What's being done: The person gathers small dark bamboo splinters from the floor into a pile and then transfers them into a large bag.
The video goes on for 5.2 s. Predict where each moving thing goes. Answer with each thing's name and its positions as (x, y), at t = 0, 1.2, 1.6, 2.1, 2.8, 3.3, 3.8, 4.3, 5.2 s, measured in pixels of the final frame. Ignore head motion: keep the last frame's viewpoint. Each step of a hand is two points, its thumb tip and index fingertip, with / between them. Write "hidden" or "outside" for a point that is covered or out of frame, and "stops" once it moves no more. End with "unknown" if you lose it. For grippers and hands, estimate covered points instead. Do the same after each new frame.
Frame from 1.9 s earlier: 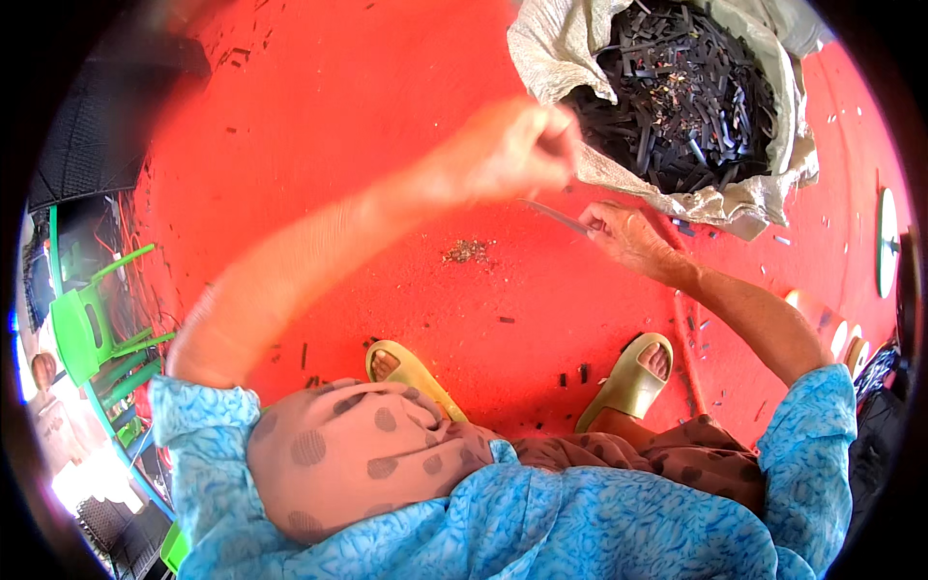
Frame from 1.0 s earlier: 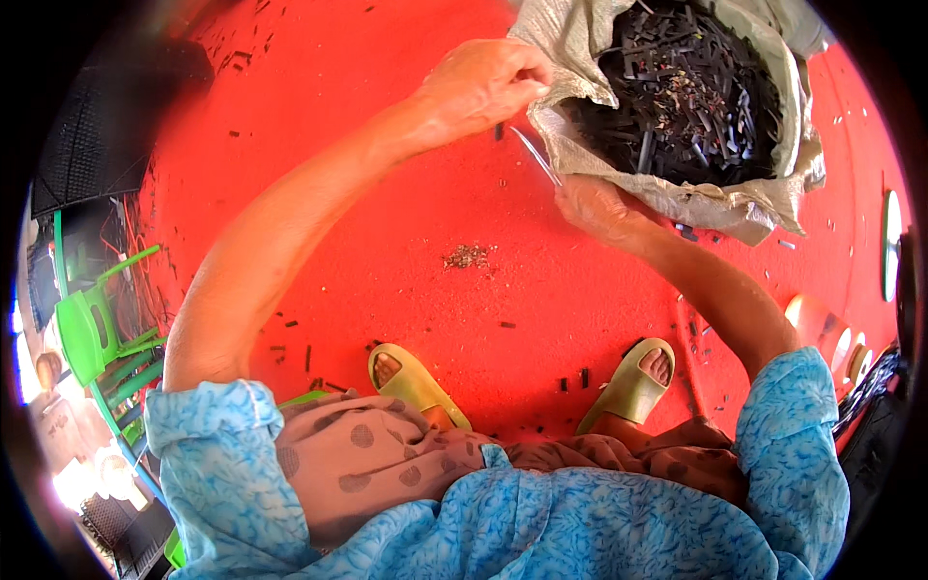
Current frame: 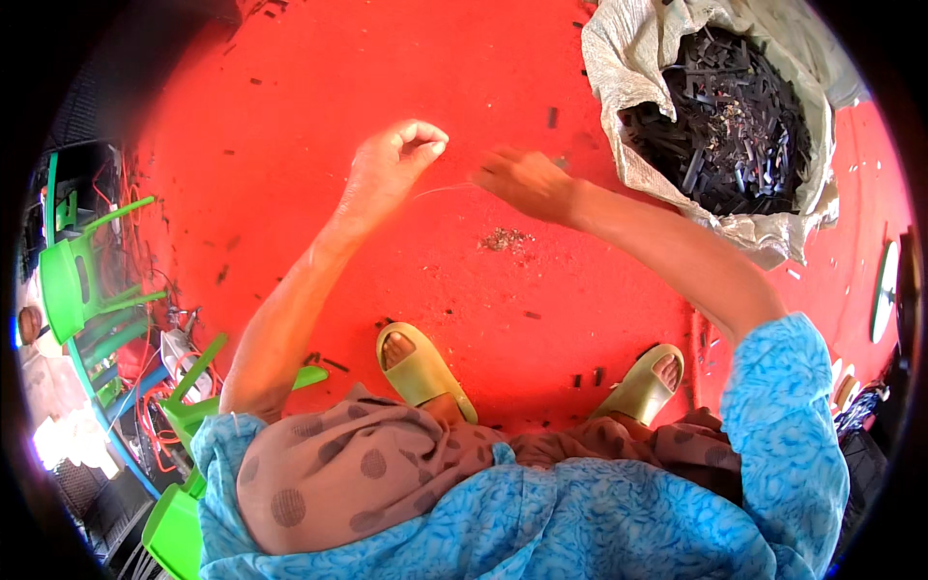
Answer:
steel knife: (464, 186) (411, 263) (460, 266) (472, 261) (488, 255) (490, 251) (479, 315) (505, 261) (654, 320)
small pile of splinter bits: (505, 241) (505, 241) (505, 241) (506, 248) (514, 243) (512, 240) (515, 239) (515, 239) (520, 252)
left hand: (437, 144)/(438, 140) (411, 151)/(414, 142) (415, 151)/(418, 144) (431, 151)/(432, 145) (456, 152)/(458, 148) (454, 169)/(455, 165) (444, 170)/(445, 166) (482, 210)/(487, 196) (502, 263)/(503, 257)
right hand: (495, 184)/(485, 177) (423, 246)/(423, 241) (467, 250)/(470, 243) (530, 273)/(517, 266) (514, 272)/(514, 263) (518, 274)/(512, 262) (499, 329)/(510, 320) (534, 279)/(530, 268) (674, 338)/(679, 328)

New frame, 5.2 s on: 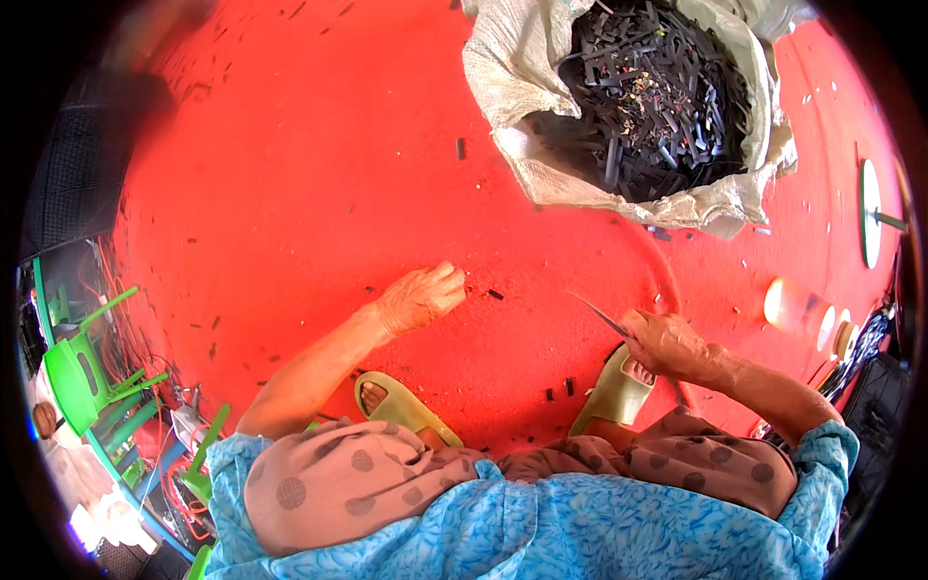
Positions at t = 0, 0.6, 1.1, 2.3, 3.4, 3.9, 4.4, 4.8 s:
steel knife: (610, 322) (610, 305) (569, 322) (570, 336) (566, 337) (674, 270) (680, 266) (692, 258)
small pile of splinter bits: (464, 284) (462, 270) (645, 166) (672, 169) (626, 144) (662, 165) (673, 183) (667, 179)
left hand: (448, 299)/(447, 294) (468, 253)/(470, 247) (657, 132)/(668, 116) (652, 100)/(705, 117) (614, 72)/(652, 100) (634, 86)/(689, 114) (653, 101)/(699, 126) (641, 99)/(699, 120)
right hand: (635, 336)/(638, 325) (629, 320)/(629, 306) (581, 341)/(583, 326) (581, 353)/(585, 344) (580, 354)/(582, 344) (678, 301)/(680, 293) (693, 298)/(703, 281) (702, 294)/(708, 278)

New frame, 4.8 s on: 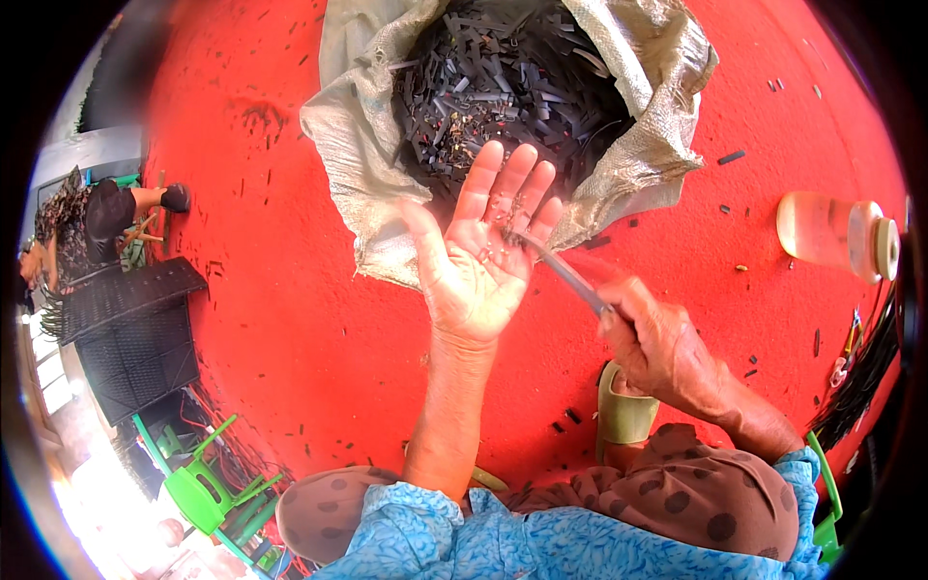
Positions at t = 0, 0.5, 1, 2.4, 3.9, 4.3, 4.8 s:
steel knife: (580, 286) (563, 304) (587, 277) (547, 261) (616, 180) (622, 183) (630, 186)
small pile of splinter bits: (502, 226) (498, 237) hidden (540, 231) hidden hidden hidden
right hand: (613, 317)/(609, 299) (605, 328)/(601, 310) (614, 306)/(613, 290) (577, 252)/(569, 236) (589, 189)/(578, 182) (595, 183)/(575, 191) (583, 213)/(564, 213)

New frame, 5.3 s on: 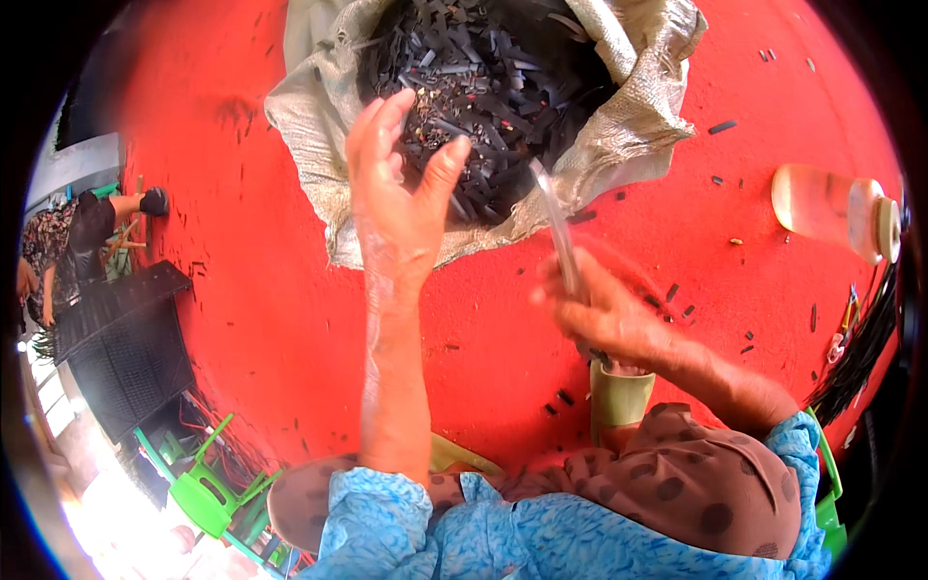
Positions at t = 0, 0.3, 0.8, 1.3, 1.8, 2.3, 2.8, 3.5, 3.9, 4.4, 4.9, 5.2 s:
steel knife: (564, 254) (559, 337) (566, 350) (577, 336) (588, 350) (574, 367) (571, 356) (656, 58) (795, 144) hidden hidden hidden
large woven sack of dark scraps: (478, 104) (478, 104) (478, 104) (478, 104) (478, 104) (474, 99) (439, 172) (483, 112) (471, 31) hidden hidden hidden
left hand: (462, 140)/(412, 97) (456, 221)/(450, 217) (375, 352)/(375, 336) (417, 360)/(423, 351) (421, 327)/(421, 316) (365, 216)/(356, 185) (288, 298)/(277, 298) (298, 250)/(310, 251) (260, 366)/(275, 360) unknown
right hand: (555, 303)/(547, 271) (580, 361)/(570, 356) (582, 366)/(573, 362) (583, 354)/(587, 352) (594, 370)/(592, 360) (594, 380)/(584, 360) (595, 372)/(587, 355) (625, 86)/(635, 88) (770, 170)/(755, 149) unknown

